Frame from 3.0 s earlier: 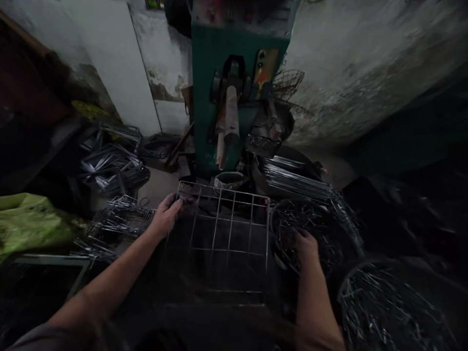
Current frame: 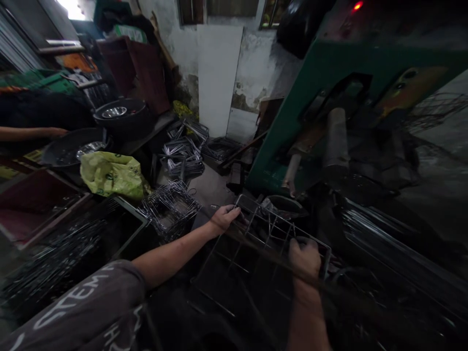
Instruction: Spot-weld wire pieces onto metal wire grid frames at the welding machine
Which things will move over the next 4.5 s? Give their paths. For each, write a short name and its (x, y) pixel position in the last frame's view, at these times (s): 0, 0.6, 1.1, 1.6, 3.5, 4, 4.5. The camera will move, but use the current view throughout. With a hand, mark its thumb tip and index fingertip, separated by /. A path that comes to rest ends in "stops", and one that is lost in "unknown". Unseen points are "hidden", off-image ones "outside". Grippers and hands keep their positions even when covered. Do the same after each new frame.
metal wire grid frame: (261, 265) (260, 265) (264, 263) (271, 256) (289, 246) (289, 243) (285, 251)
small bent wire piece: (295, 236) (292, 238) (295, 240) (295, 229) (325, 226) (323, 224) (321, 225)
left hand: (242, 208)/(241, 216) (241, 209)/(241, 217) (239, 208)/(240, 217) (232, 200)/(235, 209) (258, 190)/(261, 201) (258, 189)/(261, 199) (255, 196)/(263, 209)
right hand: (293, 240)/(295, 240) (291, 242)/(289, 243) (293, 240)/(290, 239) (291, 229)/(291, 228) (321, 227)/(318, 231) stops

